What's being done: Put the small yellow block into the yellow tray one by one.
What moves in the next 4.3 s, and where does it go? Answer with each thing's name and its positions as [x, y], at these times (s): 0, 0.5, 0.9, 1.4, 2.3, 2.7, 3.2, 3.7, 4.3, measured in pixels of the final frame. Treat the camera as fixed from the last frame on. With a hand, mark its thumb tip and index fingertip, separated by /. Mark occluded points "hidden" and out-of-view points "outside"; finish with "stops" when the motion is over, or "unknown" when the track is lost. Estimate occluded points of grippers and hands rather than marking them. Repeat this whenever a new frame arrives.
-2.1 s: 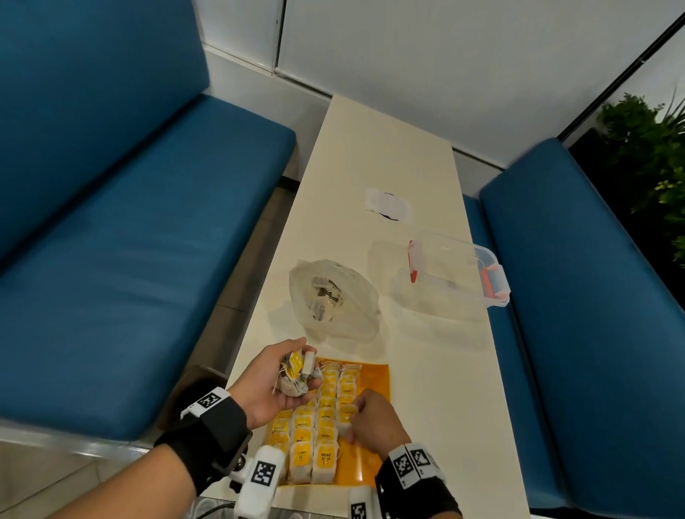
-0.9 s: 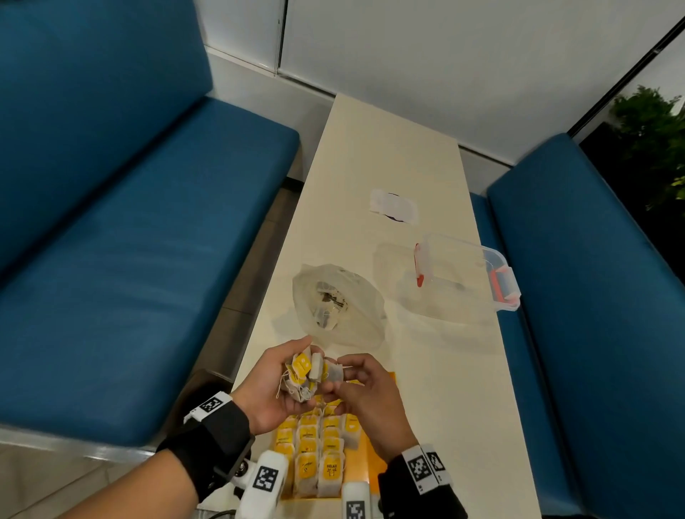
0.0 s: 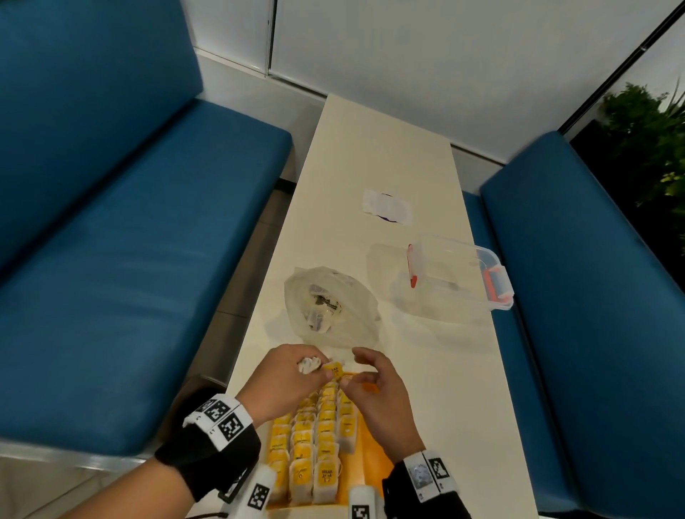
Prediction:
bunch of small yellow and white blocks: [309, 366] [312, 371] [274, 365] [267, 375] [267, 393] [292, 394] [294, 396] [297, 400] [284, 391]
small yellow and white block: [333, 370] [341, 378] [360, 432] [346, 445] stops
small yellow and white block: hidden hidden hidden hidden hidden [312, 389] [325, 391] [339, 394] [351, 391]
left hand: [332, 369]/[332, 369] [330, 377]/[332, 369] [289, 371]/[288, 353] [284, 380]/[289, 373] [293, 347]/[295, 369] [306, 354]/[321, 376] [315, 359]/[325, 377] [322, 367]/[324, 382] [305, 361]/[308, 373]
right hand: [343, 382]/[352, 353] [351, 380]/[352, 378] [372, 429]/[370, 427] [361, 445]/[353, 439] [342, 403]/[345, 392] [312, 393]/[314, 376] [335, 394]/[333, 385] [326, 393]/[336, 390] [357, 390]/[363, 390]

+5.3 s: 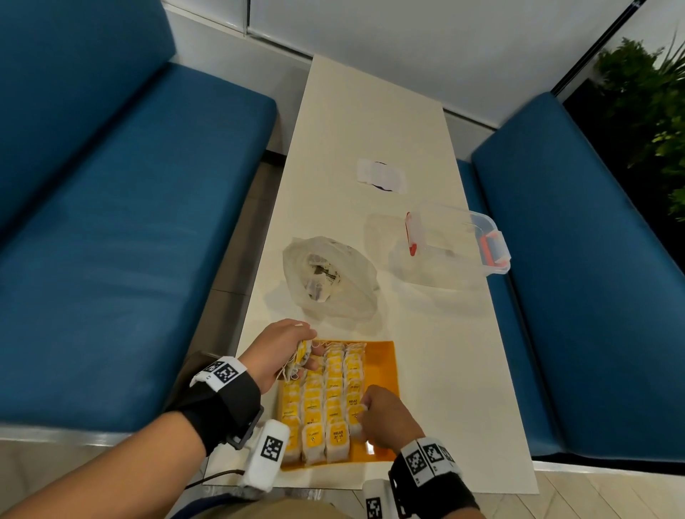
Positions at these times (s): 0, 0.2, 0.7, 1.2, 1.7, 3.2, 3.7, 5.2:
bunch of small yellow and white blocks: [299, 358] [302, 360] [298, 357] [310, 360] [307, 369] [307, 358] [316, 349] [277, 339]
small yellow and white block: [356, 422] [356, 421] [352, 403] [353, 409] [353, 409] [353, 409] [353, 409] hidden
small yellow and white block: hidden hidden hidden [322, 342] [319, 351] [366, 355] [357, 349] [356, 420]
left hand: [313, 331]/[316, 331] [316, 335]/[320, 342] [314, 331]/[319, 339] [318, 320]/[339, 344] [321, 326]/[337, 349] [316, 340]/[327, 333] [349, 355]/[344, 351] [297, 339]/[288, 330]
right hand: [367, 411]/[362, 407] [363, 415]/[359, 406] [360, 403]/[355, 396] [330, 350]/[326, 337] [333, 355]/[322, 343] [375, 352]/[379, 353] [360, 344]/[361, 342] [370, 418]/[361, 407]

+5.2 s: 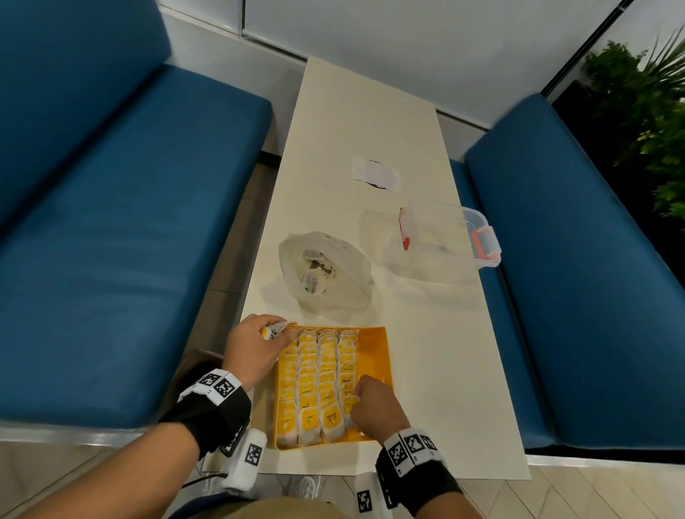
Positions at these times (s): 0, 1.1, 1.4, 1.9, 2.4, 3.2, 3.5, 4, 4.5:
bunch of small yellow and white blocks: [274, 330] [275, 332] [274, 332] [271, 317] [307, 363] [320, 350] [315, 346] [275, 332] [273, 335]
small yellow and white block: hidden hidden hidden hidden [343, 329] [354, 354] [361, 353] [358, 415] [350, 420]
left hand: [293, 330]/[284, 321] [286, 331]/[282, 321] [286, 329]/[282, 321] [287, 307]/[289, 312] [329, 323]/[339, 335] [350, 359]/[345, 362] [344, 354]/[343, 350] [293, 338]/[290, 315] [289, 338]/[289, 321]
right hand: [365, 406]/[357, 396] [362, 403]/[361, 393] [347, 415]/[340, 421] [342, 383]/[340, 380] [340, 332]/[345, 333] [354, 353]/[359, 354] [361, 353]/[362, 353] [370, 409]/[362, 406] [364, 408]/[360, 399]

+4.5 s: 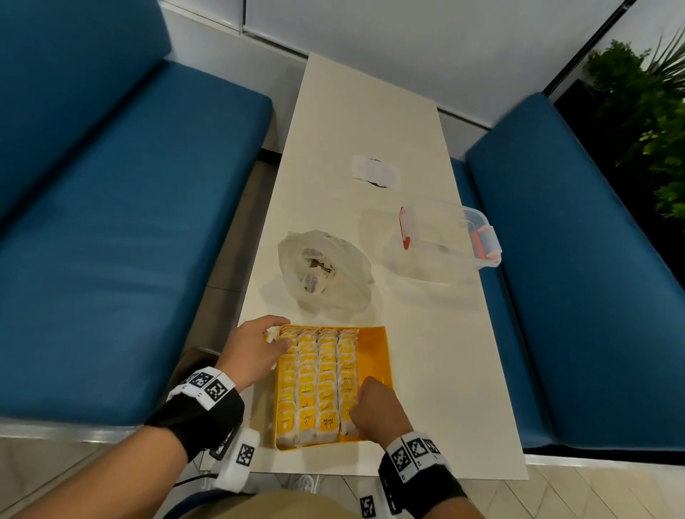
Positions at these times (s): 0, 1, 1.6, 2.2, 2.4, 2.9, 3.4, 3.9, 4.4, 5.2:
bunch of small yellow and white blocks: [272, 334] [287, 351] [302, 364] [310, 337] [317, 341] [276, 332] [270, 342] [268, 348] [262, 348] [312, 362]
small yellow and white block: hidden hidden [313, 355] [340, 335] [342, 341] [369, 351] [361, 348] [360, 354] stops
left hand: [288, 337]/[288, 320] [300, 306]/[313, 327] [326, 310]/[341, 338] [342, 348]/[334, 346] [346, 350]/[340, 347] [296, 336]/[289, 316] [283, 340]/[285, 322] [284, 347]/[284, 327] [258, 297]/[289, 321] [332, 310]/[351, 334]
right hand: [363, 408]/[359, 398] [340, 384]/[344, 368] [320, 352]/[320, 350] [348, 335]/[343, 324] [350, 336]/[346, 334] [386, 342]/[377, 344] [371, 342]/[373, 344] [371, 348]/[378, 350] [369, 350]/[377, 340] [329, 352]/[330, 341]

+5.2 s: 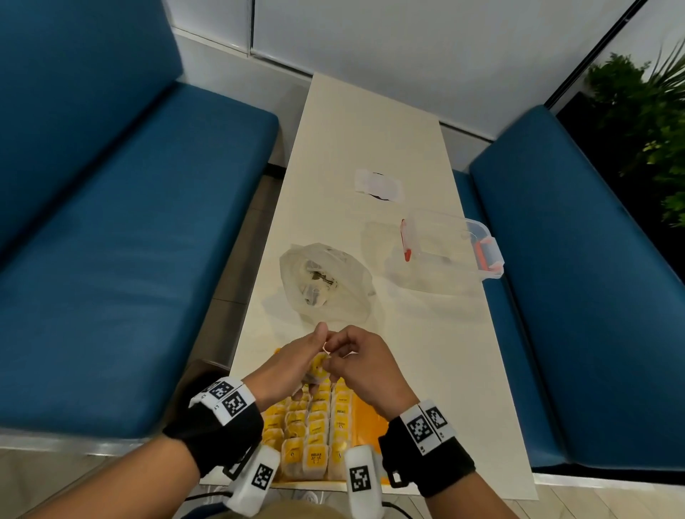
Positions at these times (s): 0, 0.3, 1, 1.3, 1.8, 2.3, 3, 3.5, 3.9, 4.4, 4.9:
bunch of small yellow and white blocks: [310, 375] [303, 363] [264, 346] [264, 354] [263, 354] [264, 353] [312, 372] [312, 360] [325, 367] [326, 365] hidden
small yellow and white block: [321, 362] [329, 356] [364, 391] [362, 392] [362, 377] [361, 378] hidden hidden hidden [368, 380] [368, 380]
small yellow and white block: hidden hidden hidden hidden hidden hidden [329, 363] [342, 359] [349, 378] [354, 365] [369, 406]
left hand: [331, 322]/[350, 346] [332, 366]/[328, 374] [290, 348]/[287, 339] [282, 354]/[284, 341] [281, 354]/[284, 342] [283, 355]/[285, 342] [322, 313]/[343, 331] [340, 360]/[342, 358] [350, 373]/[348, 374] [348, 372]/[350, 370] [294, 342]/[293, 330]
right hand: [328, 364]/[330, 353] [344, 356]/[342, 353] [380, 382]/[372, 385] [375, 383]/[368, 386] [370, 370]/[372, 372] [370, 366]/[376, 371] [321, 369]/[313, 345] [342, 366]/[355, 367] [348, 371]/[345, 365] [362, 363]/[358, 356] [384, 394]/[370, 398]

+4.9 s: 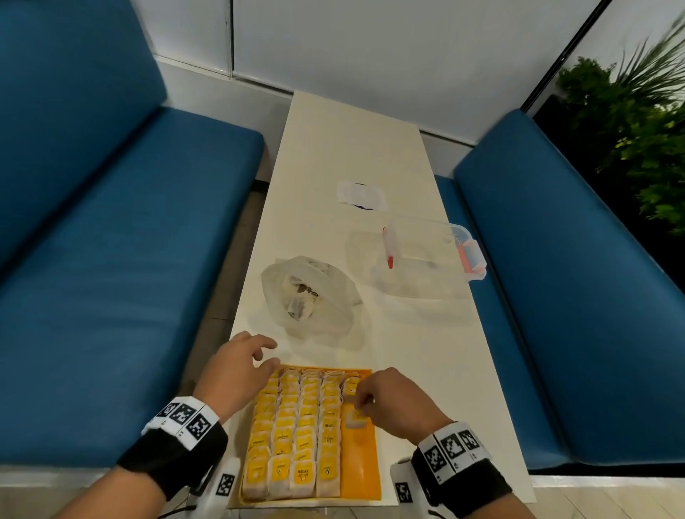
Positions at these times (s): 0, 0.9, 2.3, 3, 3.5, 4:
small yellow and white block: [355, 416] [350, 399] [348, 403] [348, 403] [348, 403] hidden
small yellow and white block: hidden hidden [313, 369] [334, 377] [353, 423] [351, 412]
left hand: [278, 357]/[277, 344] [266, 363]/[272, 358] [318, 378]/[321, 373] [300, 356]/[303, 360] [266, 367]/[271, 359] [265, 370]/[270, 361]
right hand: [370, 403]/[357, 408] [366, 391]/[361, 399] [324, 371]/[325, 368] [350, 365]/[342, 362] [365, 414]/[354, 415] [361, 393]/[353, 394]

